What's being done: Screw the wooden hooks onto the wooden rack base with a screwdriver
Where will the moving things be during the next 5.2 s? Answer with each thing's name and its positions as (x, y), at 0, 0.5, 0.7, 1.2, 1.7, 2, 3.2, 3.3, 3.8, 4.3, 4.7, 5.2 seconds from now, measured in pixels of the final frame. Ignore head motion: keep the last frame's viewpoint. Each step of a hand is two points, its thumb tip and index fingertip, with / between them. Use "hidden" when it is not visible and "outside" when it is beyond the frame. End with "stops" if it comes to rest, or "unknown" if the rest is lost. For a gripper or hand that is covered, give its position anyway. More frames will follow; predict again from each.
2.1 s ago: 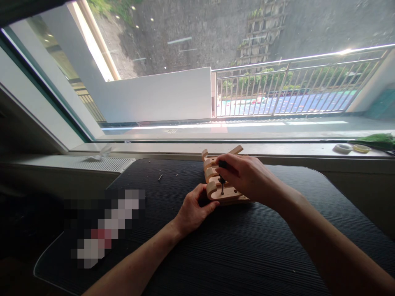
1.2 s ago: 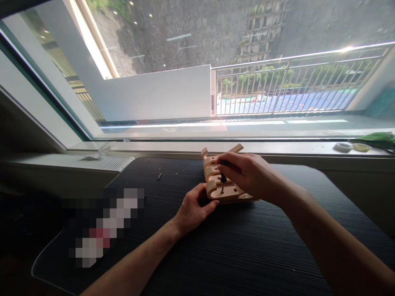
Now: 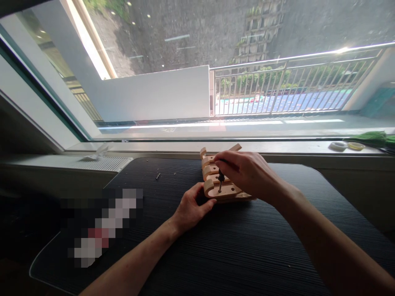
left hand: (216, 200)/(215, 190) (215, 200)/(214, 191) (215, 200)/(214, 190) (215, 199)/(214, 191) (215, 199)/(214, 191) (215, 200)/(214, 192) (220, 206)/(219, 199) (220, 206)/(220, 197) (220, 206)/(222, 193) (219, 207)/(221, 194) (218, 205)/(221, 193) (218, 205)/(221, 198)
right hand: (219, 163)/(215, 163) (217, 166)/(219, 167) (218, 164)/(218, 166) (216, 166)/(214, 167) (216, 168)/(213, 172) (215, 171)/(216, 175) (218, 169)/(215, 166) (219, 169)/(215, 166) (220, 170)/(222, 170) stops

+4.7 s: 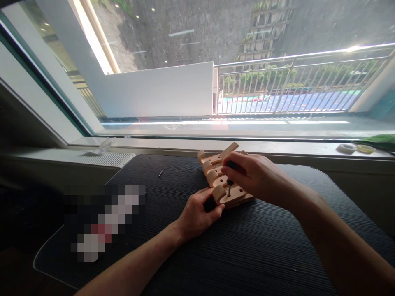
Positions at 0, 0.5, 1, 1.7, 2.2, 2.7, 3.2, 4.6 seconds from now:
right hand: (224, 169)/(228, 170) (224, 169)/(227, 171) (229, 169)/(234, 170) (227, 171)/(232, 170) (228, 169)/(224, 163) (231, 166)/(233, 167) (233, 165)/(226, 163) (234, 161)/(235, 163)

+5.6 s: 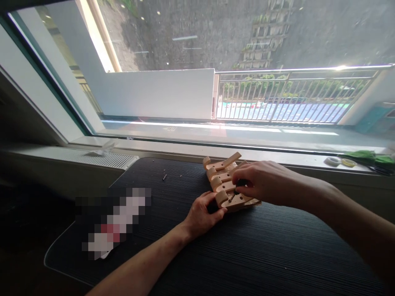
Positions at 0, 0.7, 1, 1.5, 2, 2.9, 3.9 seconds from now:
black-handled screwdriver: (238, 186) (236, 185) (229, 195) (236, 185) (233, 194) (234, 186) (238, 183)
smartphone with lit screen: (117, 224) (117, 224) (117, 224) (117, 224) (117, 224) (117, 224) (124, 216)
left hand: (225, 209)/(225, 203) (226, 211)/(225, 198) (226, 210)/(226, 200) (224, 209)/(224, 197) (224, 209)/(224, 199) (224, 208)/(223, 198) (126, 225)/(111, 203)
right hand: (238, 186)/(241, 189) (231, 186)/(237, 189) (228, 197)/(229, 199) (231, 185)/(235, 188) (236, 193)/(239, 201) (230, 185)/(234, 188) (230, 186)/(235, 188)

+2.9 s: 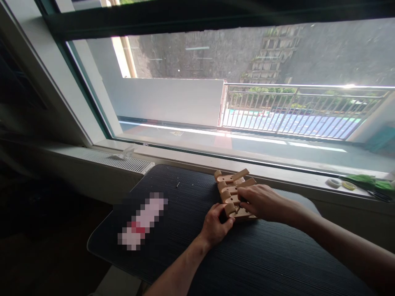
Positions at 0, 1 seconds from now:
left hand: (232, 219)/(232, 210) (151, 225)/(139, 206)

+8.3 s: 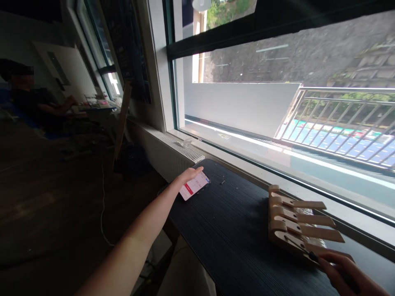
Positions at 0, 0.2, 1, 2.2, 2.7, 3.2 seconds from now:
wooden hook rack: (297, 225) (297, 225) (298, 226) (291, 221) stops
black-handled screwdriver: hidden hidden (309, 236) (304, 232) (301, 235) hidden
left hand: (203, 170)/(201, 175) (201, 170)/(200, 169) (280, 240)/(279, 227) (289, 246)/(288, 237) stops

